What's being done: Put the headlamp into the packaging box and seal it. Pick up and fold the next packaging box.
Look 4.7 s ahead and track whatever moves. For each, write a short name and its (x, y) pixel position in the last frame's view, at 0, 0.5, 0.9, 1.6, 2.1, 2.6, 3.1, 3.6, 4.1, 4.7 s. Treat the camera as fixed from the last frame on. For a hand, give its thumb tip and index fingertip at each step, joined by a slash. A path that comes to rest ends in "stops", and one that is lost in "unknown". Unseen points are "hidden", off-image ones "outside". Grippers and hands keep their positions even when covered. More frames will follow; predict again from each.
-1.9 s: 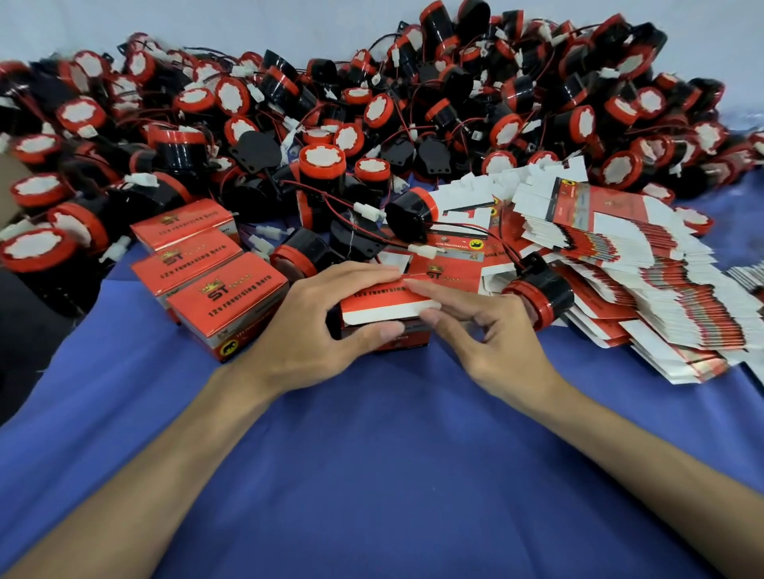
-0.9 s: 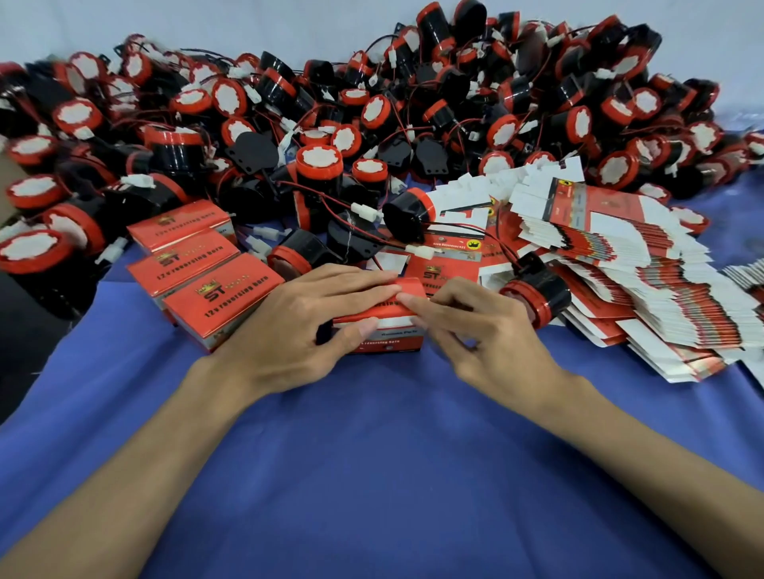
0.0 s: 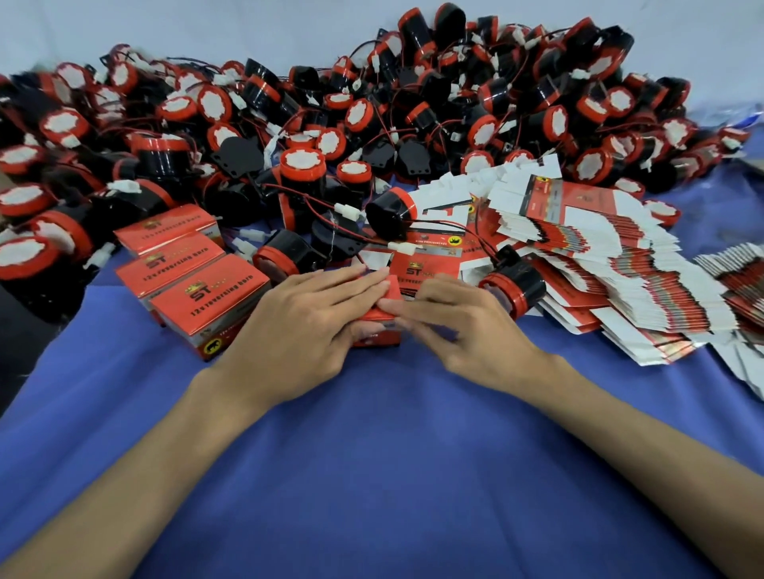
red packaging box: (374, 315) (300, 318) (235, 320) stops
red packaging box: (427, 263) (423, 265) (415, 259) (413, 241) (423, 268) (443, 259) (426, 297) (414, 300) (403, 299) (391, 288)
left hand: (376, 317)/(383, 279) (315, 303)/(310, 300) (404, 346)/(412, 331) (399, 329)/(384, 258) (353, 290)/(365, 242) (361, 284)/(331, 211) (435, 342)/(390, 237) (394, 292)/(363, 250) (377, 293)/(373, 256) (346, 269)/(379, 293)
right hand: (400, 307)/(388, 291) (423, 298)/(420, 267) (424, 273)/(420, 266) (461, 242)/(440, 226) (456, 242)/(489, 191) (508, 223)/(533, 208) (489, 255)/(532, 207) (430, 286)/(393, 266) (435, 261)/(393, 255) (424, 292)/(404, 285)

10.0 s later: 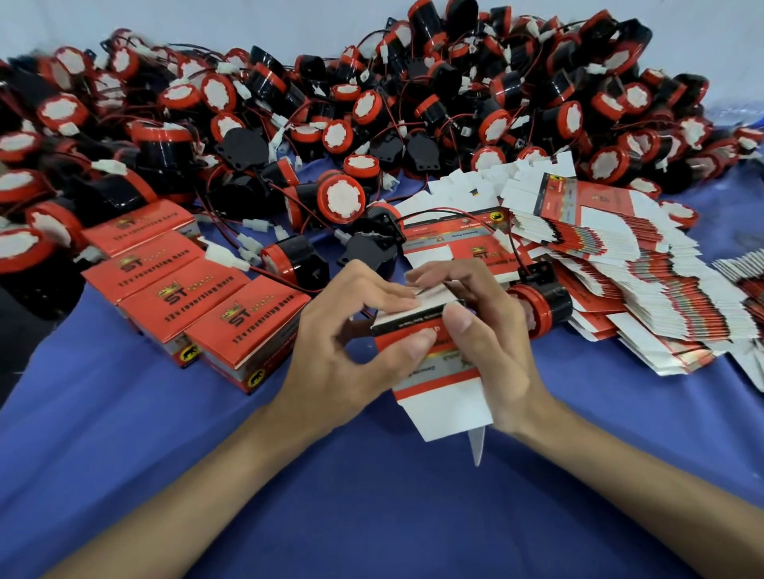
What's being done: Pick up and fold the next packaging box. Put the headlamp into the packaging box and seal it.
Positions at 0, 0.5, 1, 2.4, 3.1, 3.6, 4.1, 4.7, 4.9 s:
red packaging box: (427, 352) (404, 318) (411, 285) (396, 278) (399, 292) (398, 311) (415, 296) (417, 301) (418, 304)
red and black headlamp: (540, 302) (540, 302) (540, 302) (528, 303) (415, 318) (408, 301) (408, 304) (406, 312) (400, 317)
left hand: (431, 315)/(414, 308) (376, 277)/(396, 281) (342, 256)/(403, 244) (414, 313)/(391, 263) (422, 351)/(410, 272) (428, 365)/(416, 282) (429, 359)/(413, 283) stops

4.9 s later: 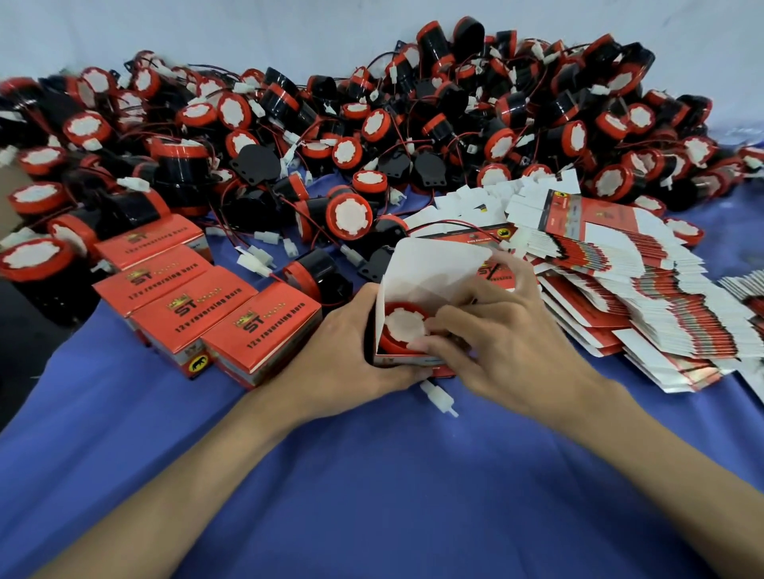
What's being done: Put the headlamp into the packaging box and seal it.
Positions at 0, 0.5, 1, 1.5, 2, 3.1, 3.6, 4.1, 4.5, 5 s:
red and black headlamp: (406, 330) (411, 328) (412, 327) (410, 348) hidden hidden hidden hidden (422, 315) (424, 305)
left hand: (436, 371)/(414, 295) (435, 369)/(415, 297) (438, 370)/(418, 295) (439, 376)/(427, 310) (434, 371)/(420, 295) (430, 373)/(410, 309) (430, 370)/(413, 302) (414, 370)/(410, 293) (428, 370)/(409, 279) (400, 289)/(386, 282)
right hand: (427, 318)/(444, 327) (451, 270)/(477, 241) (522, 224)/(544, 220) (427, 303)/(418, 298) (408, 321)/(404, 335) (414, 330)/(391, 358) (386, 350)/(388, 353) (385, 353)/(383, 361) (424, 320)/(422, 274) (428, 322)/(422, 253)

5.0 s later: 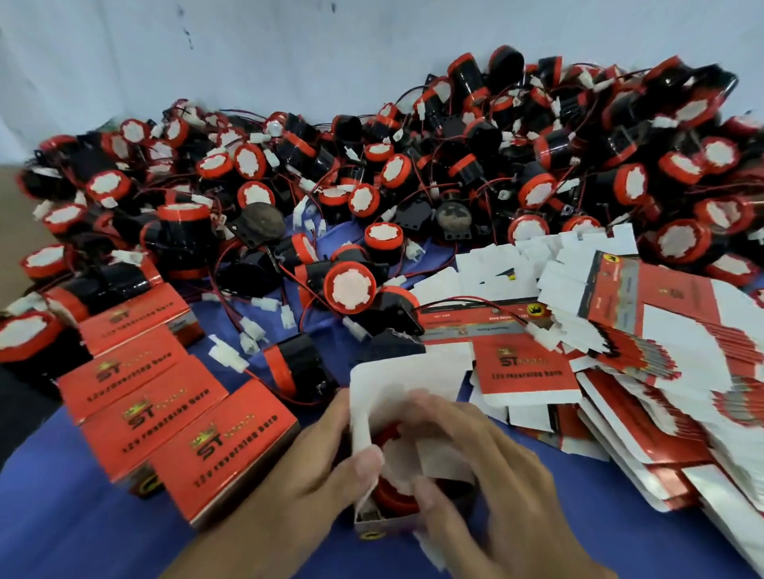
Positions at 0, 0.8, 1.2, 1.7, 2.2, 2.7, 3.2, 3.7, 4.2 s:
red packaging box: (409, 451) (412, 390) (412, 397) (407, 396) (388, 378) (397, 377) (387, 363) (391, 361) (399, 368)
red and black headlamp: (400, 472) (390, 402) (382, 388) (376, 397) hidden hidden hidden hidden hidden
left hand: (391, 401)/(384, 373) (388, 351)/(407, 324) (382, 334)/(405, 327) (360, 373)/(397, 354) (391, 384)/(409, 340) (402, 381)/(415, 342) (408, 394)/(415, 341) (392, 385)/(405, 346) (397, 398)/(409, 347)
right hand: (412, 477)/(407, 384) (389, 421)/(371, 349) (383, 411)/(426, 283) (430, 359)/(414, 324) (425, 371)/(421, 330) (422, 379)/(420, 348) (416, 386)/(412, 353) (412, 399)/(399, 355) (417, 396)/(415, 348)

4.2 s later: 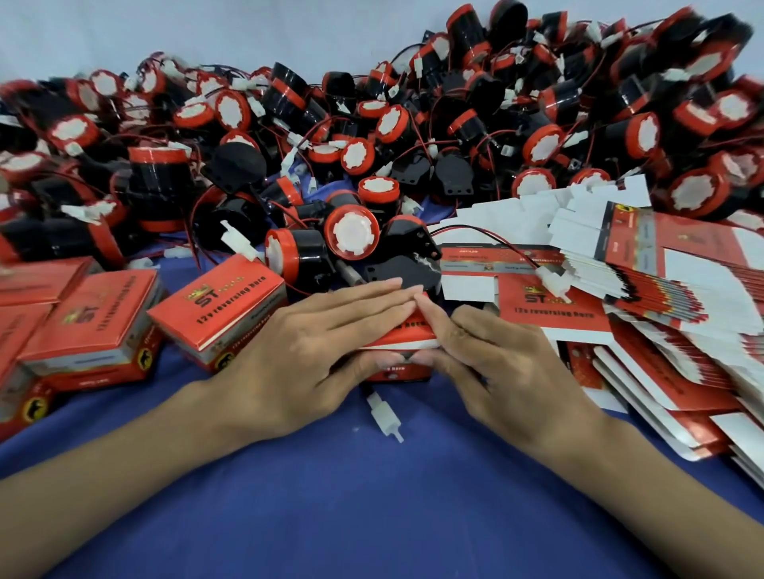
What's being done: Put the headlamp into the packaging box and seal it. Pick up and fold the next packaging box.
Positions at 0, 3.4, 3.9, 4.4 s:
red packaging box: (394, 340) (116, 373) stops

